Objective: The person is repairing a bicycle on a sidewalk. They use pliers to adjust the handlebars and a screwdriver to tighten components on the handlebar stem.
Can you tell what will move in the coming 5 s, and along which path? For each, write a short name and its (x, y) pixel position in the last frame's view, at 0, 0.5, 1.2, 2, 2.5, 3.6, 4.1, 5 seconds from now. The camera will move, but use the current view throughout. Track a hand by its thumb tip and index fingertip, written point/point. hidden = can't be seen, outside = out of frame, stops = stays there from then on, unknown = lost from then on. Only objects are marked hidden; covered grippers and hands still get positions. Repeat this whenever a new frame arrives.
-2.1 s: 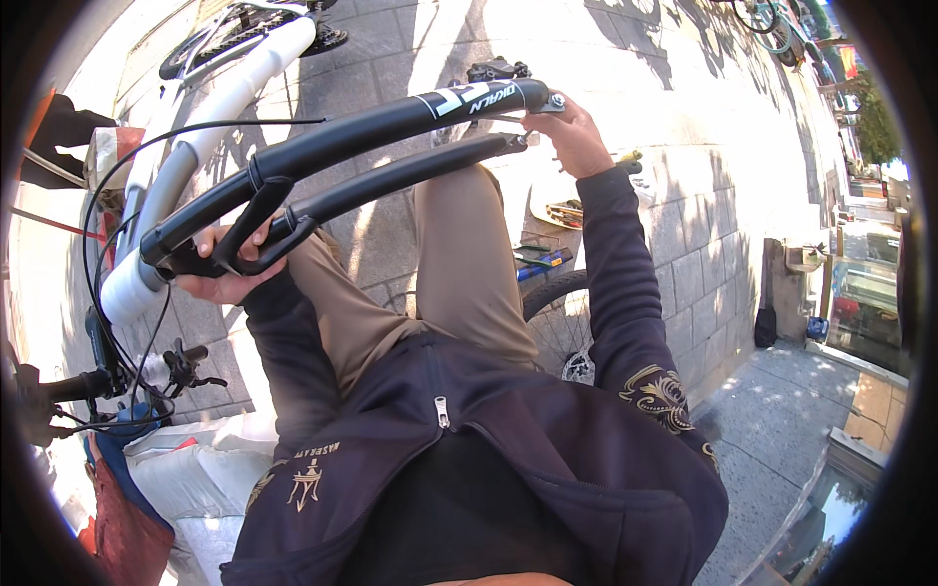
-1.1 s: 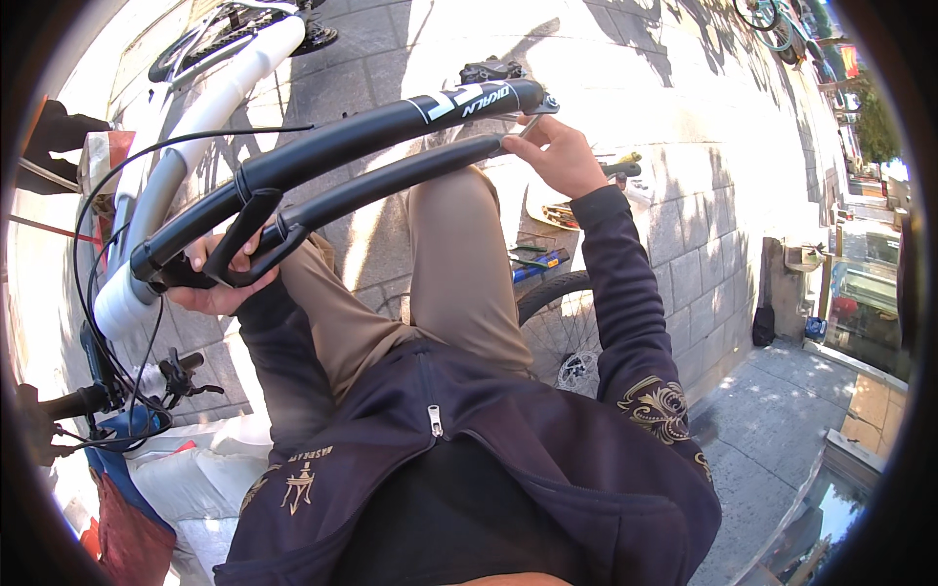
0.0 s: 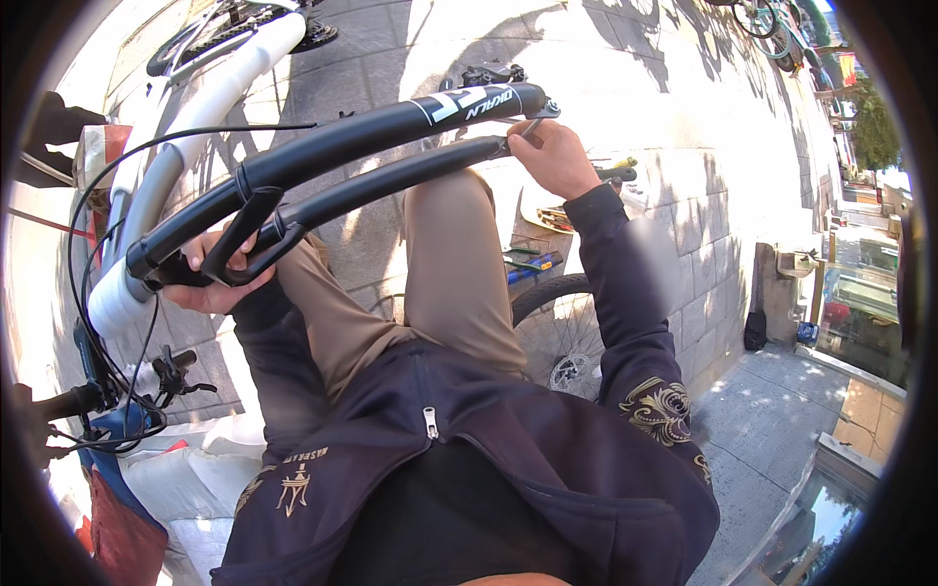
white bicycle with black fork and handlebar: (151, 246) (148, 227) (147, 255) (152, 239) (148, 265) (155, 267) (155, 261) (146, 270)
green-handled pliers: (520, 256) (520, 256) (499, 267) (595, 158) (596, 165) (592, 170) (588, 147) (593, 130)
left hand: (173, 299)/(196, 267) (161, 300)/(185, 276) (161, 306)/(189, 310) (169, 305)/(167, 224) (163, 312)/(198, 280) (151, 324)/(180, 286) (146, 312)/(175, 271) (147, 322)/(169, 277)
right hand: (510, 140)/(519, 146) (508, 138)/(524, 143) (505, 277)/(509, 273) (587, 197)/(586, 173) (604, 218)/(609, 177) (604, 213)/(602, 179) (611, 163)/(596, 141) (615, 137)/(594, 114)

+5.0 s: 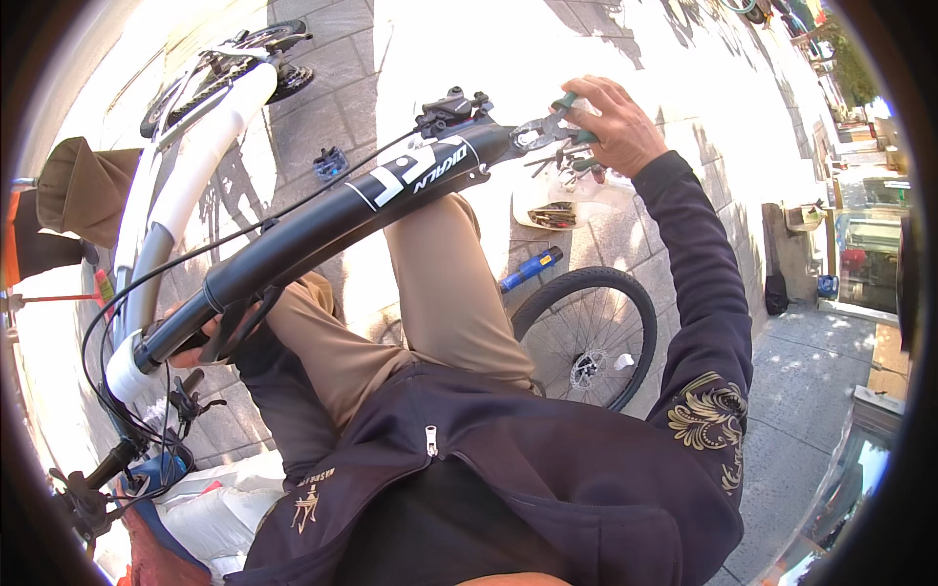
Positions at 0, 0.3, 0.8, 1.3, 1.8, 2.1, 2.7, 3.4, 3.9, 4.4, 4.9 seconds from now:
green-handled pliers: (557, 127) (560, 175) (558, 116) (558, 174) (555, 141) (556, 169) (557, 168) (561, 139) (563, 123) (587, 130) (537, 202)
left hand: (168, 380)/(180, 338) (173, 382)/(183, 339) (173, 373)/(181, 330) (176, 379)/(181, 336) (173, 366)/(179, 321) (172, 373)/(176, 329) (181, 374)/(183, 329) (185, 364)/(183, 316) (182, 345)/(215, 336) (168, 353)/(185, 338) (180, 363)/(182, 316)
right hand: (587, 128)/(559, 110) (580, 220)/(577, 185) (597, 115)/(566, 103) (575, 221)/(572, 191) (599, 166)/(578, 138) (579, 210)/(576, 189) (577, 218)/(572, 189) (596, 172)/(580, 149) (596, 139)/(582, 125) (603, 166)/(594, 159) (531, 251)/(524, 245)

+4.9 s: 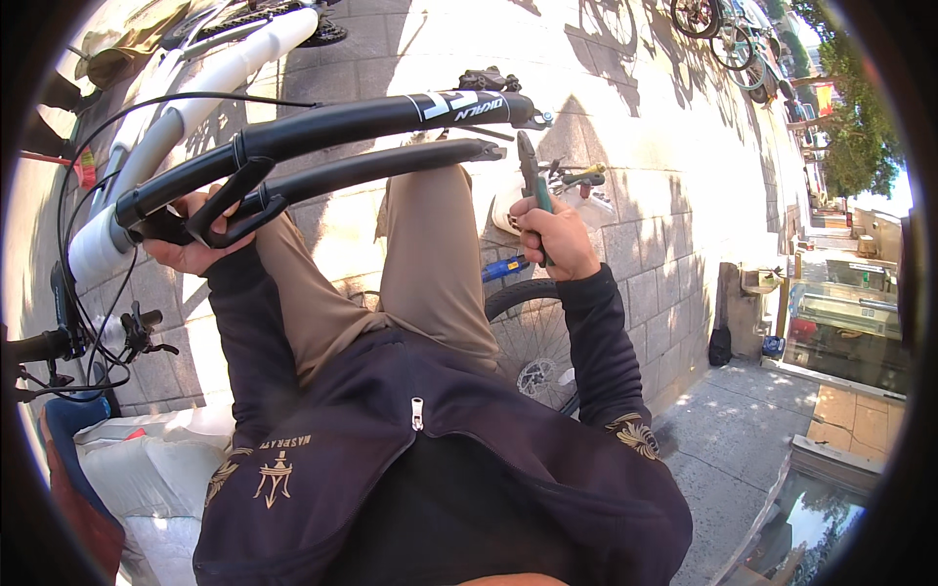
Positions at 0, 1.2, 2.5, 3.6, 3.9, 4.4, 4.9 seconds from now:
white bicycle with black fork and handlebar: (144, 198) (141, 211) (202, 58) (298, 86) (292, 80) (324, 57) (339, 55)
left hand: (151, 251)/(175, 195) (148, 254)/(177, 222) (208, 116)/(222, 144) (280, 164)/(285, 153) (288, 153)/(290, 137) (328, 148)/(321, 126) (331, 145)/(321, 128)
right hand: (520, 229)/(515, 223) (497, 135)/(506, 80) (341, 179)/(345, 168) (350, 179)/(358, 169) (350, 178)/(360, 169) (371, 172)/(380, 171) (373, 141)/(380, 125)

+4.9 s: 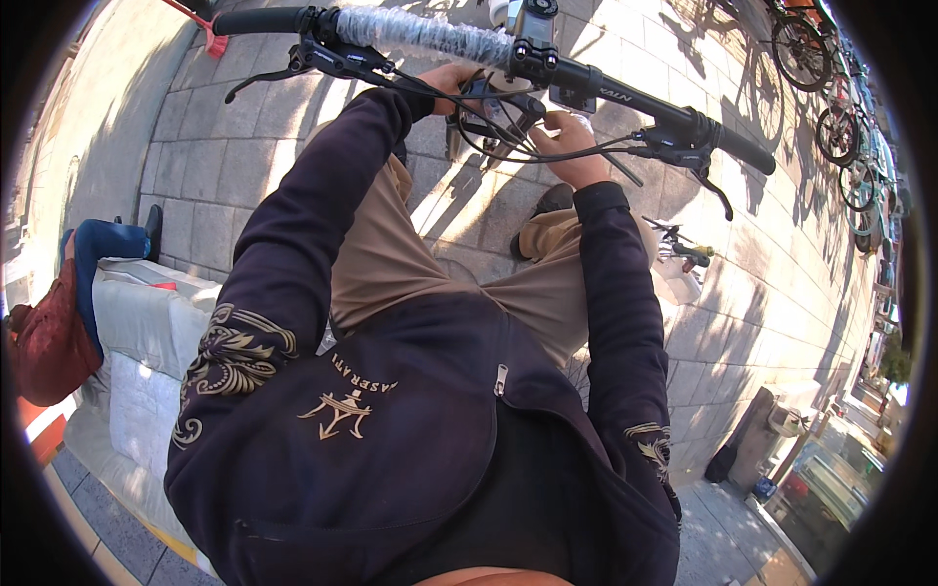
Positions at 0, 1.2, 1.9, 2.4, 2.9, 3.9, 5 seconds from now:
white bicycle with black fork and handlebar: (531, 37) (515, 52) (517, 42) (518, 41) (518, 36) (520, 35) (428, 10)
left hand: (493, 115)/(486, 95) (466, 125)/(474, 101) (469, 136)/(460, 108) (453, 183)/(445, 143) (486, 127)/(505, 69) (429, 86)/(435, 40) (214, 19)/(214, 41)
right hand: (531, 129)/(541, 118) (507, 132)/(505, 127) (559, 223)/(565, 225) (561, 136)/(575, 84) (558, 150)/(575, 100) (716, 118)/(715, 115) (627, 249)/(612, 252)

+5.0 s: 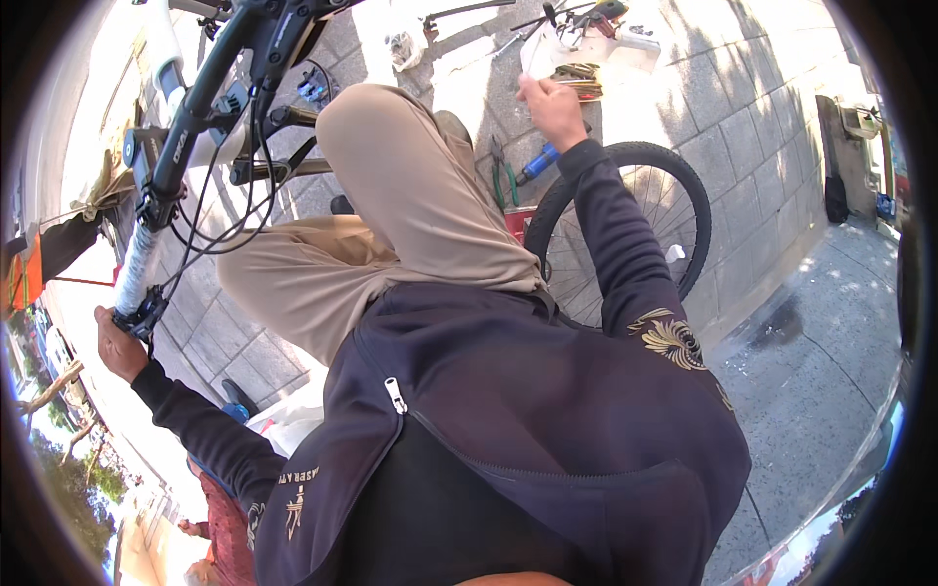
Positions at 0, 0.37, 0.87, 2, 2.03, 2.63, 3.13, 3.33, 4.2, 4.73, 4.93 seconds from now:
white bicycle with black fork and handlebar: (183, 125) (148, 213) (213, 152) (187, 90) (179, 99) (163, 120) stops
long silver hex key: hidden hidden hidden (567, 71) (574, 64) (277, 218) (176, 148) (170, 136) (136, 194) (154, 160) (161, 148)
left hand: (102, 309)/(119, 308) (104, 342)/(120, 341) (123, 351)/(137, 358) (113, 306)/(106, 306) (117, 311)/(105, 313) (228, 256)/(264, 238) (190, 193)/(217, 167) (193, 180)/(216, 156) (189, 180)/(197, 183) (204, 174)/(204, 199) (200, 173)/(209, 172)
right hand: (524, 73)/(519, 89) (526, 162)/(525, 171) (546, 122)/(534, 137) (574, 76)/(570, 80) (586, 65)/(579, 65) (338, 195)/(315, 187) (122, 80)/(145, 88) (105, 87)/(135, 88) (76, 247)/(84, 218) (72, 271)/(84, 253) (84, 114)/(119, 121)

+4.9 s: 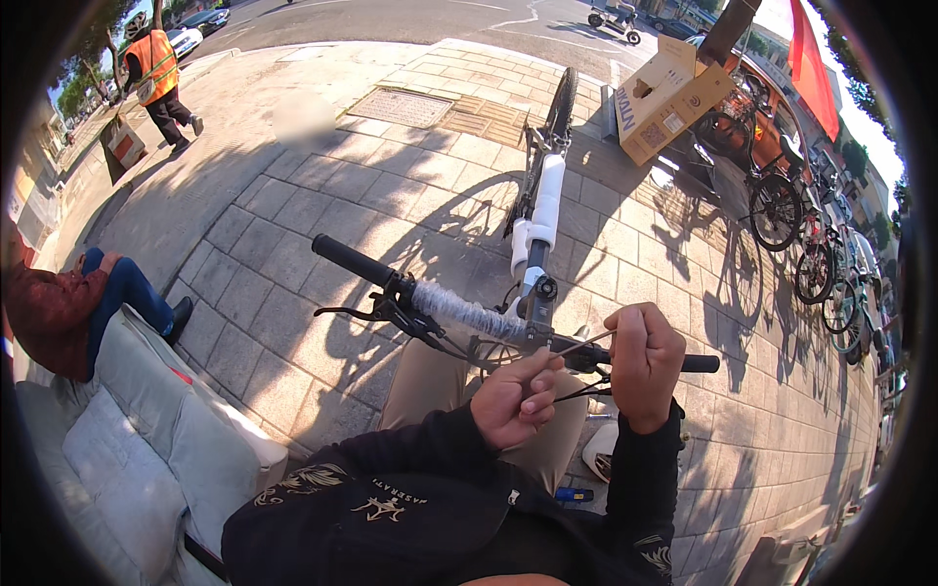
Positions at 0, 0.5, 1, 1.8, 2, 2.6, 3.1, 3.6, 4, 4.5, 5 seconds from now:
long silver hex key: (583, 344) (578, 371) (589, 369) (545, 336) (538, 348) (580, 366) (586, 362) (505, 385) (507, 379) (506, 382) (515, 403)
left hand: (540, 350)/(555, 367) (539, 345)/(547, 361) (531, 345)/(547, 360) (516, 341)/(533, 354) (536, 344)/(545, 359) (531, 336)/(542, 350) (537, 351)/(535, 375) (467, 417)/(480, 435) (469, 416)/(480, 437) (471, 425)/(476, 450) (495, 425)/(496, 456)
right hand: (632, 311)/(615, 328) (630, 379)/(606, 395) (652, 379)/(627, 364) (563, 318)/(558, 311) (535, 294)/(535, 297) (627, 367)/(605, 377) (630, 355)/(612, 343) (525, 363)/(500, 367) (522, 361)/(495, 375) (515, 372)/(491, 388) (534, 365)/(515, 386)

